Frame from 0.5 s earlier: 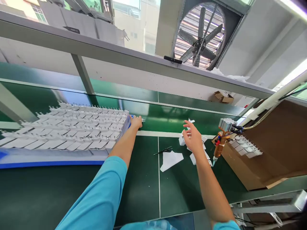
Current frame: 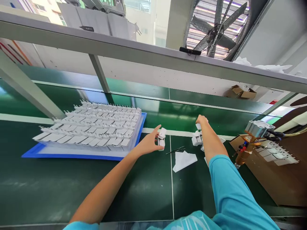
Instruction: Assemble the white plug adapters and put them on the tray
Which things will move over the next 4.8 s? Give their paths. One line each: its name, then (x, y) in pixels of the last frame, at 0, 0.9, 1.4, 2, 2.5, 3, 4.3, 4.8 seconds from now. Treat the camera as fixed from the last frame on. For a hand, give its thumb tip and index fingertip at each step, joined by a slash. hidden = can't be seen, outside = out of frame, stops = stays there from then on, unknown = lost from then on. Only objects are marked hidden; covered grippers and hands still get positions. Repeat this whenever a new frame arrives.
white plug adapter with open cover: (161, 137) (150, 146) (147, 143) (131, 137) (88, 150) (103, 143) (164, 164) (164, 168)
white plug adapter with open cover: (199, 126) (182, 135) stops
white wiping cloth: (184, 160) (181, 160) outside outside (158, 170) outside (194, 166) (194, 166)
left hand: (163, 147)/(160, 125) (154, 155)/(149, 135) (152, 152)/(143, 132) (138, 144)/(123, 125) (102, 162)/(69, 139) (112, 156)/(89, 134) (163, 180)/(167, 151) (165, 177)/(163, 156)
right hand: (195, 119)/(198, 118) (185, 162)/(179, 159) outside outside (160, 187)/(150, 178) outside (172, 164)/(162, 155) (170, 160)/(165, 150)

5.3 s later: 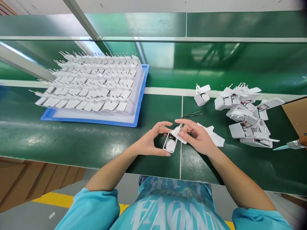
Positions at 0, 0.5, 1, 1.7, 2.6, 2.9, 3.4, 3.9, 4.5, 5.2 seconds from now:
white plug adapter with open cover: (172, 140) (172, 139) (168, 138) (171, 132) (169, 134) (174, 134) (172, 131) (182, 124) (171, 133) (173, 134)
black tweezers: (191, 116) (191, 116) (191, 116) (191, 116) (191, 116) (191, 116) (191, 116) (191, 116) (191, 116) (194, 125)
left hand: (169, 157)/(172, 125) (170, 154)/(172, 123) (167, 137)/(170, 122) (172, 145)/(172, 120) (168, 152)/(175, 124) (172, 142)/(174, 120) (173, 133)/(170, 116) (178, 122)/(178, 119) (171, 133)/(178, 124) (175, 134)/(177, 133)
right hand: (179, 133)/(174, 123) (181, 129)/(176, 119) (178, 127)/(173, 119) (177, 129)/(175, 124) (169, 147)/(168, 144) (173, 144)/(174, 123) (172, 138)/(171, 126) (180, 131)/(185, 116) (187, 137)/(184, 123) (200, 119)/(197, 114)

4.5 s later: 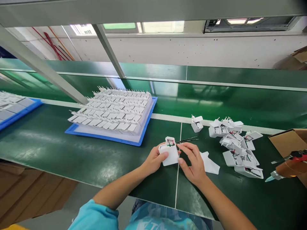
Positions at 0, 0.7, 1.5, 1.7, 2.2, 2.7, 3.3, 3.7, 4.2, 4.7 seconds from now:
white plug adapter with open cover: (169, 153) (171, 155) (173, 159) (173, 159) (173, 160) (173, 159) (166, 146) (165, 141) (172, 151) (174, 157)
black tweezers: (188, 140) (189, 148) (192, 164) (193, 163) (193, 163) (199, 163) (183, 169) (181, 149) stops
left hand: (168, 152)/(175, 146) (172, 153)/(174, 154) (174, 162)/(172, 162) (174, 161)/(172, 162) (174, 162)/(172, 163) (174, 160)/(175, 160) (164, 144)/(173, 140) (170, 146)/(170, 137) (172, 153)/(174, 140) (177, 164)/(176, 145)
right hand: (181, 157)/(178, 144) (193, 143)/(190, 138) (184, 159)/(181, 157) (184, 158)/(182, 156) (185, 159)/(180, 156) (189, 159)/(188, 156) (182, 158)/(177, 153) (185, 148)/(178, 148) (180, 152)/(180, 146) (188, 158)/(184, 147)

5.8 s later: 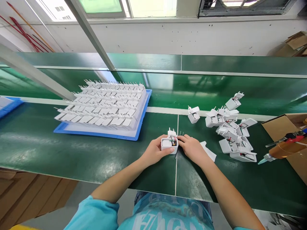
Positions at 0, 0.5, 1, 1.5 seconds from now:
black tweezers: (181, 135) (196, 145) (190, 169) (185, 173)
right hand: (182, 144)/(175, 144) (192, 143)/(192, 140) (181, 156)/(177, 157) (177, 156)/(174, 161)

